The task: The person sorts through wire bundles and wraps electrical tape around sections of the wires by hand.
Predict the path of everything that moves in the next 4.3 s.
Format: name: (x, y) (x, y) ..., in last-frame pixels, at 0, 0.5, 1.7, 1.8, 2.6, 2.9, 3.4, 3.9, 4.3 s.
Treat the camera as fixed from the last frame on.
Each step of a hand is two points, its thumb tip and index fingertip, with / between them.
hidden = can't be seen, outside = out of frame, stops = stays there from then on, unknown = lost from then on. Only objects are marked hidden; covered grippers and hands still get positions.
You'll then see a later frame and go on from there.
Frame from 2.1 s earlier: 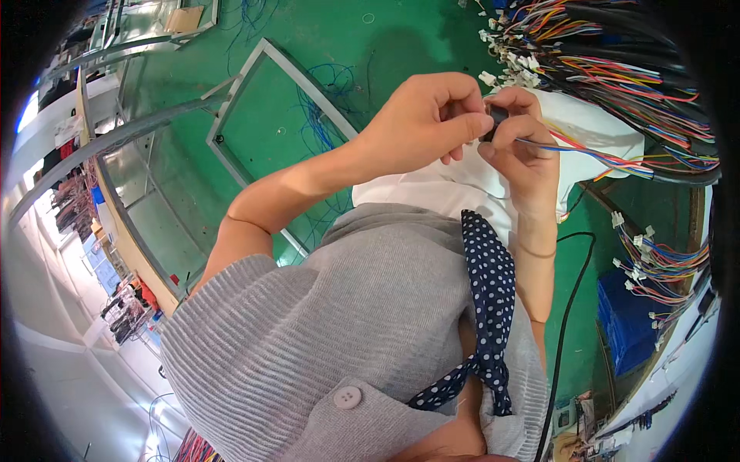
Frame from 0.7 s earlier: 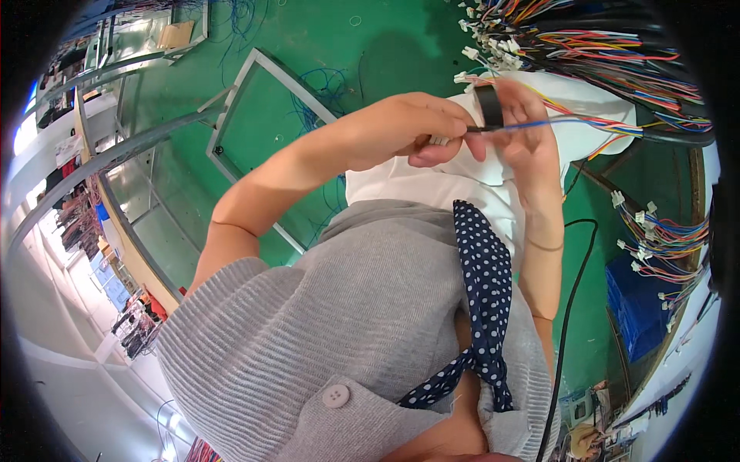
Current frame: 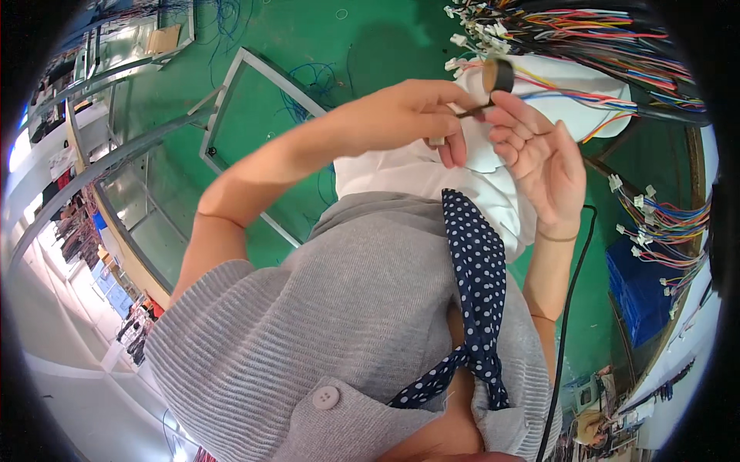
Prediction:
black electrical tape roll: (498, 75) (496, 107) (560, 154) (519, 110) (491, 135) (488, 153) (489, 153) (524, 176) (493, 128)
black-sleeved multicolored wire harness: (578, 97) (588, 116) (598, 114) (600, 115) (592, 144) (599, 155) (566, 154) (571, 131) (566, 131)
left hand: (462, 121)/(473, 133) (492, 107)/(459, 152) (490, 137)/(492, 127) (490, 142)/(494, 137) (465, 178)/(455, 193) (454, 198)/(442, 220) (475, 165)/(472, 191) (465, 152)/(459, 165) (487, 145)/(486, 172)
right hand: (564, 117)/(499, 102) (492, 161)/(491, 65) (586, 158)/(527, 143) (634, 148)/(542, 137) (662, 130)/(625, 124) (674, 137)/(639, 139) (543, 171)/(506, 153) (548, 170)/(495, 142) (538, 163)/(506, 112)

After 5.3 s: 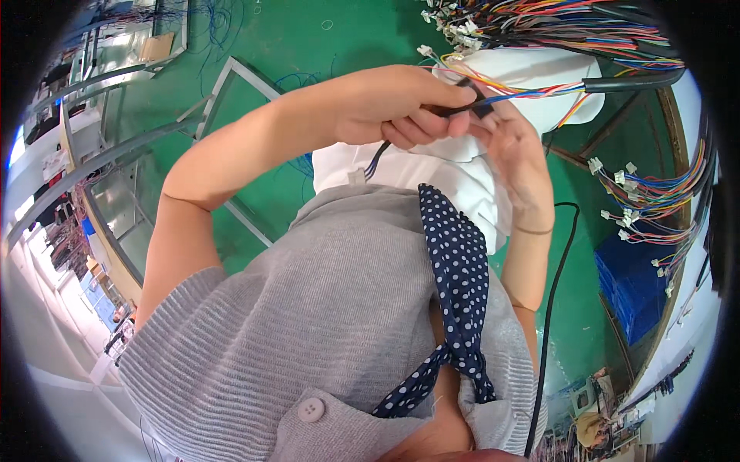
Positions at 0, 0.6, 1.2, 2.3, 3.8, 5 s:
black electrical tape roll: (475, 99) (488, 81) (488, 88) (489, 49) (497, 56) (512, 98)
black-sleeved multicolored wire harness: (541, 91) (550, 84) (540, 87) (554, 63) (553, 46) (562, 100)
left hand: (476, 92)/(450, 136) (466, 108)/(469, 103) (489, 85)/(471, 120) (495, 48)/(466, 76) (492, 36)/(490, 76) (499, 131)/(494, 123)
right hand: (504, 125)/(471, 88) (590, 114)/(515, 97) (500, 95)/(469, 62) (524, 50)/(466, 2) (519, 80)/(490, 44) (531, 77)/(504, 45)

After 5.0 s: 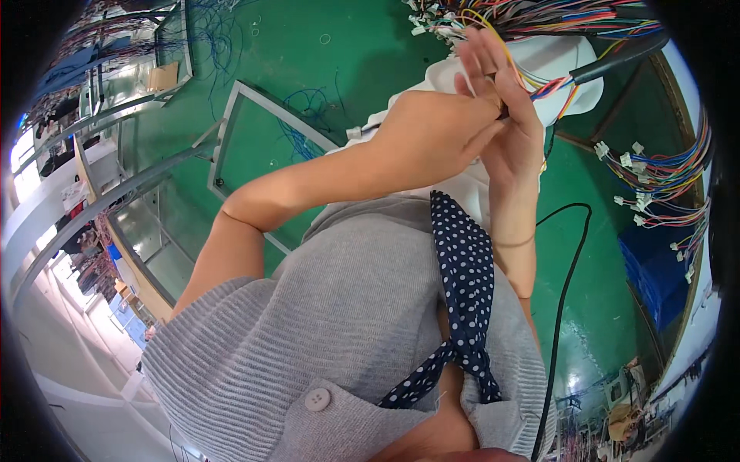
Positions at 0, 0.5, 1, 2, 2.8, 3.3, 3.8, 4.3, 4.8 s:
black electrical tape roll: (497, 95) (530, 137) hidden hidden (572, 130) (441, 159) (466, 152) (444, 192) (398, 126)
black-sleeved multicolored wire harness: (548, 88) (570, 128) (561, 128) (558, 133) (554, 135) (504, 99) (507, 110) (499, 105) (466, 98)
left hand: (488, 131)/(482, 124) (509, 143)/(508, 149) (509, 156)/(502, 156) (514, 156)/(527, 141) (462, 82)/(470, 74) (377, 167)/(378, 156) (402, 149)/(415, 129) (401, 107)/(407, 91) (372, 151)/(370, 131)
right hand: (511, 70)/(482, 41) (531, 138)/(517, 116) (519, 153)/(528, 150) (538, 197)/(535, 201) (588, 111)/(569, 113) (421, 167)/(426, 147) (434, 146)/(438, 136) (427, 206)/(440, 153) (390, 154)/(395, 108)

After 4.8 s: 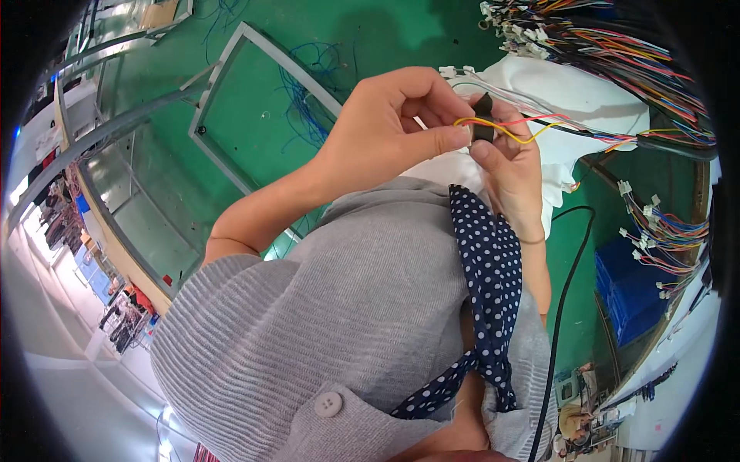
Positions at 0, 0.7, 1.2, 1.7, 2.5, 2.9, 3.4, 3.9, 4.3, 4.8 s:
black electrical tape roll: (482, 119) (484, 128) (477, 138) (478, 123) (477, 113) (483, 118) (485, 103) (498, 121) (513, 139) (515, 121)
black-sleeved multicolored wire harness: (578, 131) (578, 135) (583, 141) (591, 140) (586, 138) (592, 136) (594, 129) (600, 143) (596, 138) (603, 142)
left hand: (461, 142)/(459, 116) (462, 138)/(458, 118) (466, 128)/(461, 128) (468, 128)/(469, 168) (469, 137)/(474, 142) (472, 129)/(461, 168) (457, 123)/(463, 119) (499, 133)/(485, 177) (474, 124)/(473, 140) (513, 133)/(499, 161)
right hand: (470, 147)/(480, 97) (477, 151)/(488, 118) (465, 159)/(505, 81) (466, 150)/(493, 75) (595, 160)/(495, 120) (495, 154)/(486, 81) (600, 143)/(501, 108) (498, 169)/(496, 82) (568, 166)/(508, 122) (526, 162)/(519, 92)

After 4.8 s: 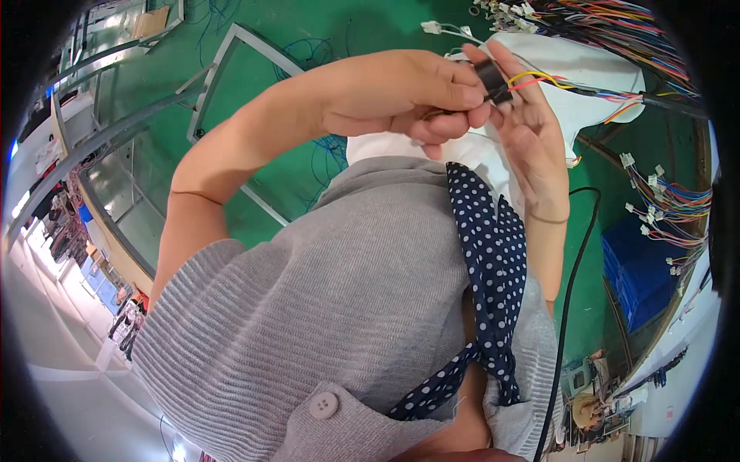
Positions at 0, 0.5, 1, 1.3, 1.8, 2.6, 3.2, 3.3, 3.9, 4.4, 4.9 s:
black electrical tape roll: (493, 82) (511, 111) (489, 54) (492, 56) (497, 78) (479, 48) (494, 114) (501, 119) (556, 111) (600, 109) (561, 102)
black-sleeved multicolored wire harness: (590, 91) (587, 98) (586, 94) (592, 94) (598, 92) (579, 72) (577, 96) (578, 101) (570, 121) (565, 105) (603, 134)
left hand: (488, 91)/(478, 124) (467, 92)/(464, 101) (470, 99)/(480, 111) (485, 68)/(480, 111) (487, 65)/(479, 124) (456, 84)/(453, 74) (457, 97)/(464, 88) (452, 106)/(468, 96) (485, 155)/(514, 141) (454, 95)/(459, 76) (526, 105)/(524, 97)
right hand: (508, 122)/(495, 54) (523, 114)/(493, 93) (579, 113)/(512, 84) (532, 96)/(488, 64) (505, 81)/(486, 51) (512, 98)/(481, 79) (479, 117)/(478, 99) (484, 121)/(484, 108) (683, 203)/(676, 182) (618, 87)/(595, 94) (640, 113)/(629, 111)

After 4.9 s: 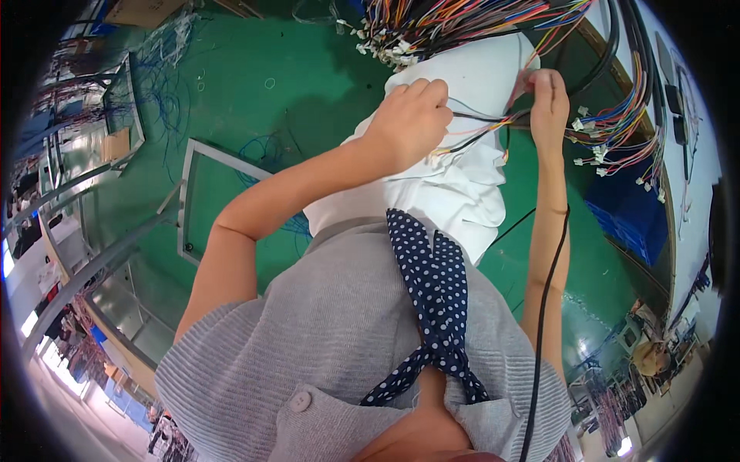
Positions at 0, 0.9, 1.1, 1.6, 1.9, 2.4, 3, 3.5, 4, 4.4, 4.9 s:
black electrical tape roll: (460, 114) (404, 142) (403, 143) (412, 146) (414, 147) (411, 145) (407, 144) (410, 129) (388, 121) (360, 97) (402, 133)
black-sleeved multicolored wire harness: (515, 117) (494, 118) (491, 117) (494, 119) (494, 121) (497, 123) (503, 125) (498, 115) (486, 106) (465, 92) (474, 92)
left hand: (440, 131)/(436, 125) (397, 137)/(393, 136) (396, 154)/(394, 148) (391, 154)/(390, 148) (394, 154)/(392, 148) (395, 164)/(404, 152) (402, 139)/(386, 145) (391, 123)/(385, 145) (396, 139)/(397, 179) (360, 108)/(344, 157) (379, 111)/(351, 164)
right hand: (539, 76)/(531, 81) (404, 173)/(394, 144) (407, 159)/(396, 132) (418, 165)/(406, 128) (420, 168)/(408, 129) (416, 169)/(411, 145) (405, 165)/(402, 113) (447, 158)/(409, 121) (400, 103)/(373, 90) (404, 154)/(385, 151) (396, 144)/(375, 107)

